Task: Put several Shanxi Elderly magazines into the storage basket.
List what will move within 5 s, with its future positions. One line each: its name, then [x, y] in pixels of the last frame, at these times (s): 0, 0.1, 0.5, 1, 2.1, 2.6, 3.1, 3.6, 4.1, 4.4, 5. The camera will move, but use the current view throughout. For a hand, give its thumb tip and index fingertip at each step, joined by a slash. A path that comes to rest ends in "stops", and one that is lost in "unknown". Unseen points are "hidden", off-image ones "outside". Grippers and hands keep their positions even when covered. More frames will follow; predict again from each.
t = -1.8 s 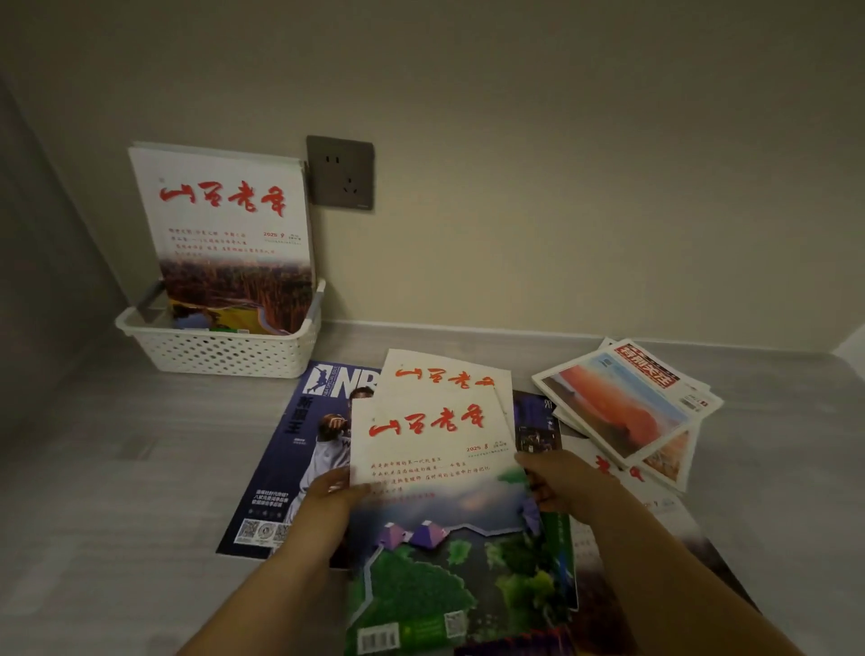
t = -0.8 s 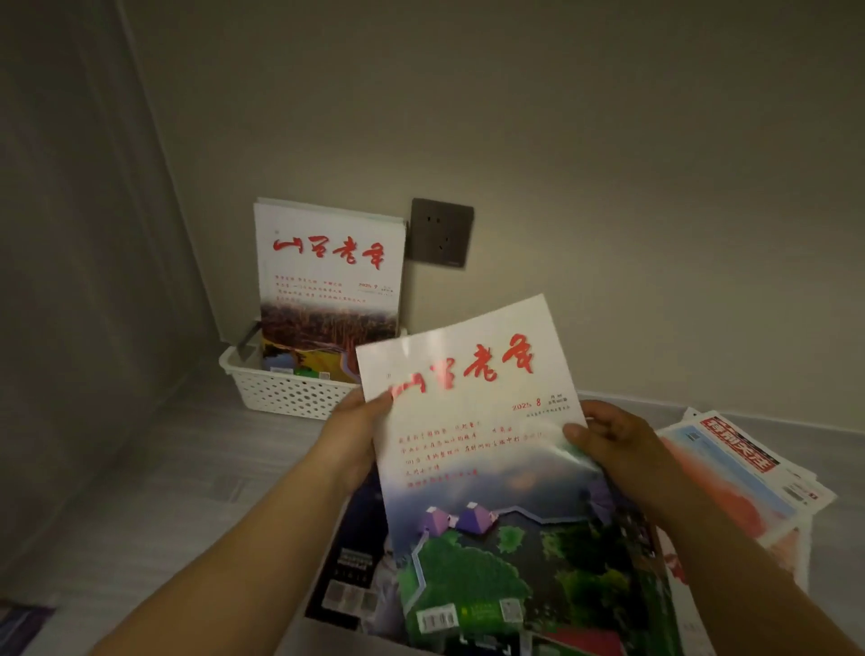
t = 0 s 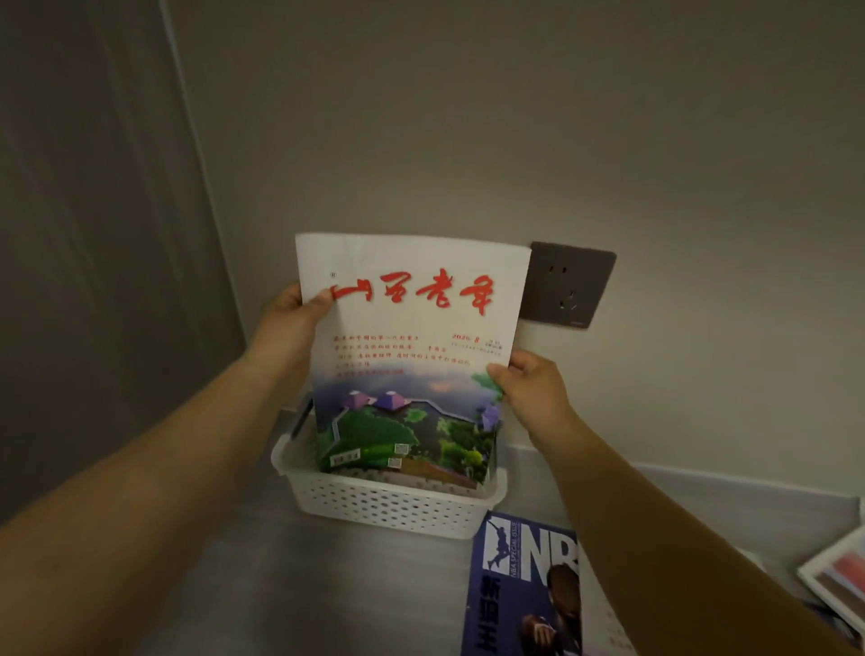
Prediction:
Shanxi Elderly magazine with pink cover: [601, 609] [601, 609] [601, 609] outside outside [627, 474] [416, 303] [404, 382] [413, 374] [411, 365] [415, 371]
left hand: [334, 285]/[344, 285] [340, 296]/[351, 296] [353, 344]/[311, 299] outside [695, 562]/[684, 520] [566, 416]/[578, 368] [311, 279]/[305, 250] [321, 348]/[321, 321] [337, 350]/[313, 315] [337, 344]/[332, 317] [357, 363]/[339, 313]
right hand: [489, 367]/[484, 356] [486, 382]/[482, 371] [495, 398]/[499, 389] outside outside [748, 614]/[733, 589] [507, 379]/[505, 364] [477, 417]/[471, 412] [469, 402]/[498, 363] [465, 384]/[490, 339] [466, 391]/[495, 351]

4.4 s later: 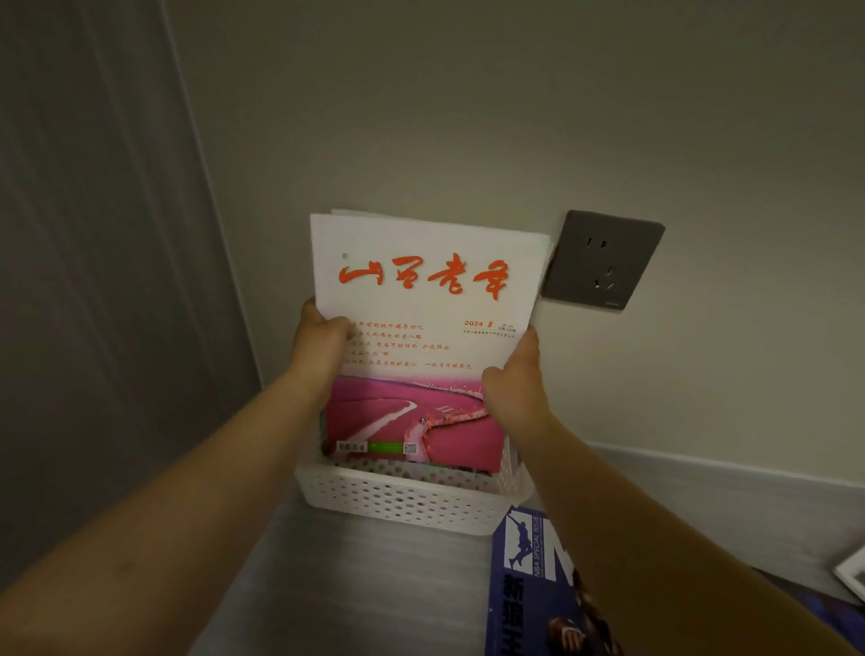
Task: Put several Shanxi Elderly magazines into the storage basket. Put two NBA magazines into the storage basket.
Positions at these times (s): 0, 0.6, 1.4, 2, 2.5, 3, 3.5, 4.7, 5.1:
Shanxi Elderly magazine with pink cover: [422, 349] [427, 355] [363, 325] [363, 325] [363, 325] [363, 325] [363, 325] hidden hidden
NBA magazine with purple Wolves cover: [547, 615] [547, 615] [528, 634] [535, 635] [596, 640] [554, 428] [430, 296] [426, 360] [426, 353]
left hand: [347, 327]/[341, 297] [371, 347]/[350, 292] outside outside outside [507, 504]/[539, 479] [316, 249]/[320, 226] [376, 343]/[333, 284] [362, 340]/[322, 282]
right hand: [486, 371]/[512, 323] [488, 379]/[518, 335] outside outside outside [709, 637]/[702, 620] [506, 407]/[500, 397] [479, 401]/[510, 350] [497, 398]/[513, 345]

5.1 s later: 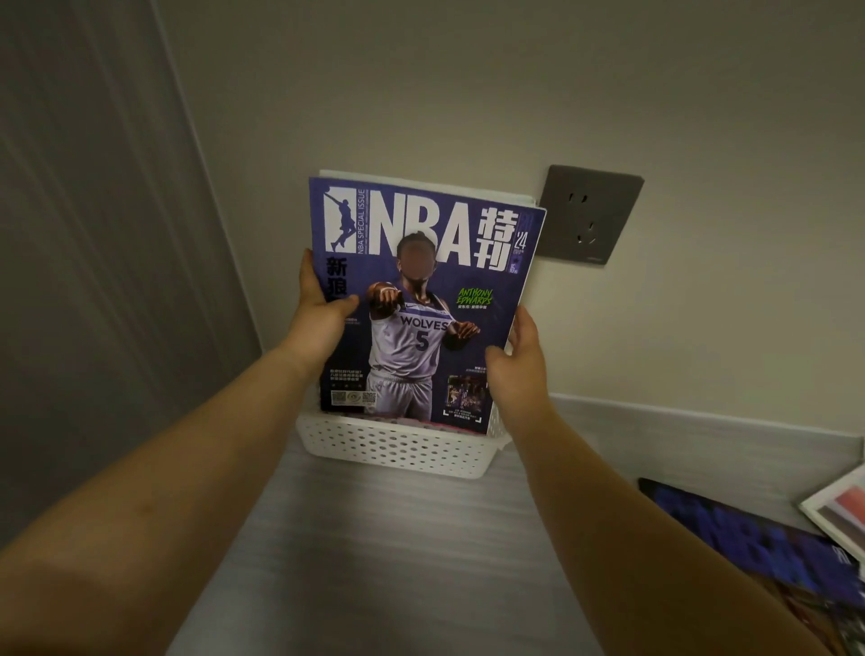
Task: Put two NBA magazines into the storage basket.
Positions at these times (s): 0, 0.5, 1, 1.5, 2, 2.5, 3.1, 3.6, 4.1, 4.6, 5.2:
NBA magazine with green court cover: [777, 568] [777, 568] [777, 568] outside outside [663, 442] [398, 216] [413, 320] stops
left hand: [354, 298]/[314, 243] [402, 337]/[387, 287] outside/[683, 645] [710, 592]/[736, 617] [762, 634]/[803, 611] [521, 456]/[563, 440] [277, 244]/[263, 218] [311, 335]/[314, 312] [334, 334]/[322, 284] [354, 386]/[319, 327] outside
right hand: [484, 351]/[499, 301] [591, 436]/[605, 385] outside outside outside [724, 606]/[702, 574] [496, 345]/[487, 339] [486, 390]/[487, 378] [494, 366]/[499, 343] [566, 435]/[573, 396] outside

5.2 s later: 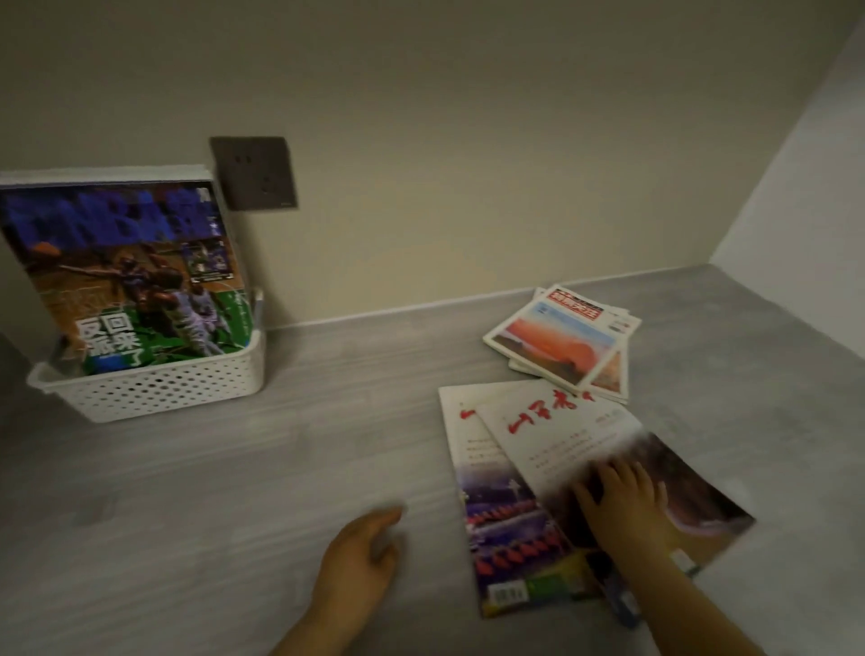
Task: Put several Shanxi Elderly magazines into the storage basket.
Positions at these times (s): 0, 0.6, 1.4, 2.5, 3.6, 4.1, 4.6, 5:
Shanxi Elderly magazine with brown landscape cover: [601, 480] [572, 488] [562, 479] [171, 229] [149, 277] [142, 276] stops
Shanxi Elderly magazine with purple cover and red flags: [507, 500] [507, 500] [507, 500] [507, 500] [507, 500] [507, 500] [524, 474] [530, 472]
left hand: [399, 541]/[404, 503] [548, 511]/[522, 456] [537, 479]/[527, 435] [56, 274]/[49, 251] [68, 335]/[47, 300] [320, 478]/[326, 457] [492, 458]/[497, 468] [489, 473]/[504, 445]
right hand: [578, 477]/[592, 453] [634, 480]/[657, 448] [629, 477]/[651, 446] [232, 276]/[231, 271] [240, 316]/[259, 288] [526, 436]/[546, 409] [544, 478]/[569, 444] [549, 482]/[566, 445]

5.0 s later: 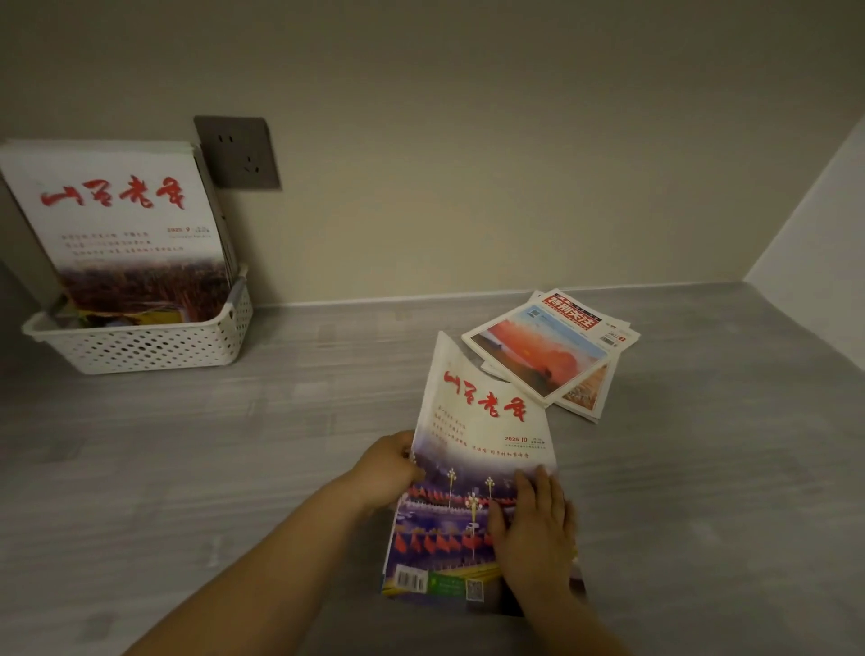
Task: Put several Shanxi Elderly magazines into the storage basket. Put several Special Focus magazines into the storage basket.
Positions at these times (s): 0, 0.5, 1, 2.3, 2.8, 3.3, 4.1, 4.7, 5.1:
Shanxi Elderly magazine with purple cover and red flags: [480, 480] [354, 380] [118, 178] [134, 244] stops
Special Focus magazine with blue and red sunset cover: [550, 344] [550, 344] [550, 344] [550, 344] [550, 344] [550, 344] [542, 353] [546, 348] [491, 294]
left hand: [417, 472]/[443, 446] [251, 384]/[269, 357] outside [54, 280]/[41, 258] [99, 323]/[84, 288] [360, 398]/[372, 382] [504, 326]/[471, 310] [495, 344]/[489, 341] [418, 325]/[432, 314]
right hand: [491, 493]/[521, 458] [402, 409]/[395, 397] [195, 225]/[194, 223] [212, 279]/[219, 275] [257, 307]/[282, 275] [540, 384]/[561, 359] [565, 411]/[581, 384] [564, 412]/[584, 383] [552, 339]/[544, 336]

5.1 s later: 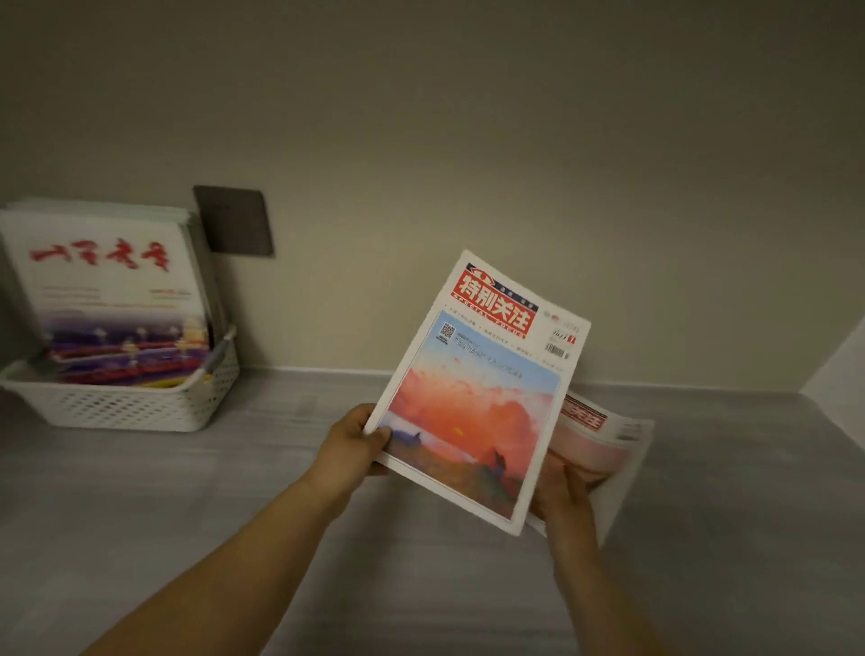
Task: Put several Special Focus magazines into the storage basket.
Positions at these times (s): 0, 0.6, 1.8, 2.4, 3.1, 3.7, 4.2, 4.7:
Special Focus magazine with blue and red sunset cover: [476, 395] [160, 309] [170, 331] [123, 320] stops
Special Focus magazine with orange field cover: [591, 460] [591, 460] [591, 460] [591, 460] [566, 451] [551, 438] [386, 381] [49, 310]
left hand: [384, 425]/[400, 415] outside [50, 346]/[56, 320] [212, 452]/[231, 451] [506, 453]/[496, 443] [485, 448]/[493, 435] [331, 426]/[329, 400] [28, 362]/[44, 347]
right hand: [544, 459]/[539, 449] [150, 375]/[134, 366] [172, 348]/[190, 326] [433, 467]/[461, 443] [550, 507]/[595, 489] [544, 508]/[593, 488] [444, 452]/[438, 432] [167, 384]/[157, 367]

